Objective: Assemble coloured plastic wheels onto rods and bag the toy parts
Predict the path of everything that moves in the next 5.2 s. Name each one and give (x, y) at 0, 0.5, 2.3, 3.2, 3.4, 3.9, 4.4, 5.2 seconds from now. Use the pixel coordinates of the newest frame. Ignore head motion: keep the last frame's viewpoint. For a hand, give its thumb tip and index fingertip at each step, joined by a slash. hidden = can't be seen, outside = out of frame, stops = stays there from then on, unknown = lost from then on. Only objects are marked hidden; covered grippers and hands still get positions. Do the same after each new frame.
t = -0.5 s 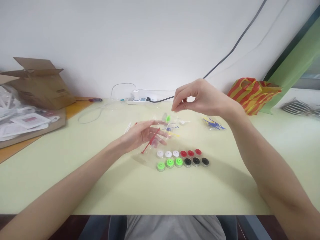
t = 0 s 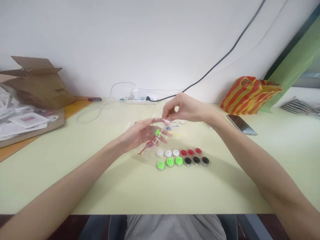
clear plastic bag of toy parts: (153, 139) (148, 122) (148, 134) (147, 133) (149, 134) (151, 136) (148, 130) (150, 134)
green wheel on rod: (158, 133) (148, 126) (147, 139) (146, 136) (147, 139) (149, 142) (147, 136) (148, 139)
yellow wheel on rod: (170, 133) (170, 133) (150, 130) (148, 129) (150, 133) (152, 136) (150, 128) (151, 132)
white wheel on rod: (182, 121) hidden hidden (178, 107) (172, 98) (156, 127) (146, 124) hidden
blue wheel on rod: (169, 128) (169, 128) (169, 128) (169, 128) (169, 128) (169, 128) (169, 128) (172, 99)
left hand: (155, 119)/(168, 122) (144, 108)/(151, 104) (154, 117)/(160, 124) (149, 114)/(156, 118) (153, 117)/(159, 123) (154, 117)/(161, 122) (147, 111)/(155, 114) (151, 115)/(158, 118)
right hand: (167, 122)/(167, 126) (176, 125)/(181, 125) (159, 116)/(153, 122) (187, 107)/(186, 108) (179, 92)/(181, 96) (163, 118)/(161, 123) (173, 110)/(169, 113) (177, 94)/(180, 98)

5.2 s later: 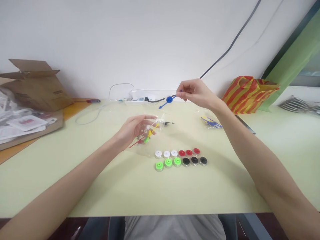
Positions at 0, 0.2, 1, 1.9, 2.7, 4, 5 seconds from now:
clear plastic bag of toy parts: (149, 135) (150, 137) (150, 137) (147, 133) (150, 136) (149, 134) (202, 95)
yellow wheel on rod: (150, 133) (152, 135) (152, 136) (152, 132) (153, 139) (152, 136) hidden
blue wheel on rod: (170, 99) (162, 112) (157, 115) (144, 130) (145, 135) (144, 132) hidden
black wheel on rod: (166, 123) (166, 123) (166, 123) (166, 123) (170, 104) (151, 127) hidden
left hand: (149, 116)/(156, 119) (151, 117)/(158, 121) (150, 117)/(159, 120) (146, 113)/(153, 118) (150, 116)/(156, 124) (144, 110)/(156, 113) (154, 118)/(156, 115)
right hand: (175, 95)/(178, 99) (165, 107)/(168, 109) (170, 106)/(162, 113) (172, 120)/(172, 120) (181, 94)/(181, 98) (155, 111)/(157, 114) (206, 82)/(206, 82)

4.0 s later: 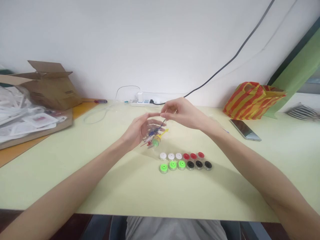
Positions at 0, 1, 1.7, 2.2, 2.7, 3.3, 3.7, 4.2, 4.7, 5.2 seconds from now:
clear plastic bag of toy parts: (155, 135) (210, 99) (209, 122) stops
red wheel: (201, 155) (201, 155) (201, 155) (201, 155) (201, 155) (201, 155) (201, 155) (201, 147) (170, 135) hidden
left hand: (151, 111)/(162, 114) (160, 120)/(161, 117) (135, 115)/(136, 109) (125, 122)/(124, 119) (117, 111)/(120, 110) (121, 116)/(123, 116) (126, 119)/(128, 114) (148, 125)/(156, 122) (141, 123)/(147, 123) (134, 122)/(143, 120)
right hand: (162, 113)/(163, 115) (212, 86)/(213, 86) (212, 105)/(214, 101) (214, 107)/(214, 101) unknown

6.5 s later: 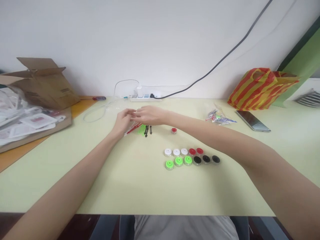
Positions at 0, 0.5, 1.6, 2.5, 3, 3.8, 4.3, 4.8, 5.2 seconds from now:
red wheel: (200, 151) (200, 151) (200, 151) (200, 151) (199, 149) (177, 136) stops
red rod: (135, 121) (179, 122) (173, 126) (176, 128) (176, 127) hidden hidden hidden (173, 127)
red rod: (134, 127) (134, 127) (134, 127) (134, 127) (134, 127) (134, 127) (134, 127) (135, 129) (137, 116)
left hand: (132, 118)/(137, 113) (157, 121)/(164, 118) (168, 129)/(173, 130) (165, 129)/(172, 131) (168, 129)/(172, 131) (143, 112)/(151, 109) (131, 112)/(139, 109) (127, 111)/(133, 107) (129, 109)/(135, 107)
right hand: (140, 119)/(138, 122) (186, 122)/(184, 125) (178, 128)/(177, 131) (187, 123)/(184, 124) (202, 151)/(201, 152) (166, 126)/(165, 129) (143, 124)/(140, 127) (144, 122)/(141, 127) (145, 112)/(143, 116)

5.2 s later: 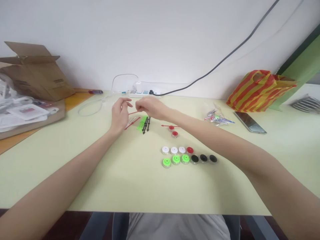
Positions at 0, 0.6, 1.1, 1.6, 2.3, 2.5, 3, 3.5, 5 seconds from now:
red rod: (134, 112) (174, 124) (174, 128) (174, 130) (173, 131) stops
left hand: (126, 104)/(133, 102) (169, 126)/(171, 128) (168, 130)/(171, 132) (168, 131)/(170, 134) (167, 132)/(169, 136) (167, 130)/(168, 133) (164, 128)/(166, 132) (144, 113)/(146, 115) (142, 117)/(139, 120)
right hand: (143, 108)/(140, 112) (179, 125)/(178, 127) (179, 130)/(176, 130) (179, 131)/(176, 133) (180, 131)/(174, 132) (180, 131)/(175, 132) (178, 129)/(174, 131) (190, 124)/(186, 125) (186, 138)/(186, 138)

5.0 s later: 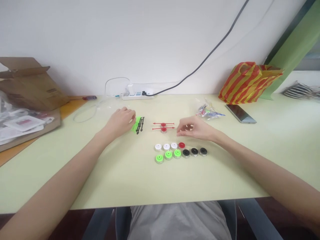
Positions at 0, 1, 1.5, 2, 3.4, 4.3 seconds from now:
red wheel: (182, 145) (171, 134) stops
red rod: hidden hidden (126, 127) (125, 127) (156, 141) (166, 125)
left hand: (136, 118)/(133, 122) (132, 122)/(127, 127) (131, 125)/(122, 130) (130, 123)/(122, 129) (160, 138)/(154, 143) (158, 126)/(161, 126)
right hand: (177, 135)/(178, 135) (175, 130)/(169, 133) (178, 129)/(173, 131) (180, 126)/(174, 128) (164, 132)/(162, 132) (175, 123)/(177, 125)

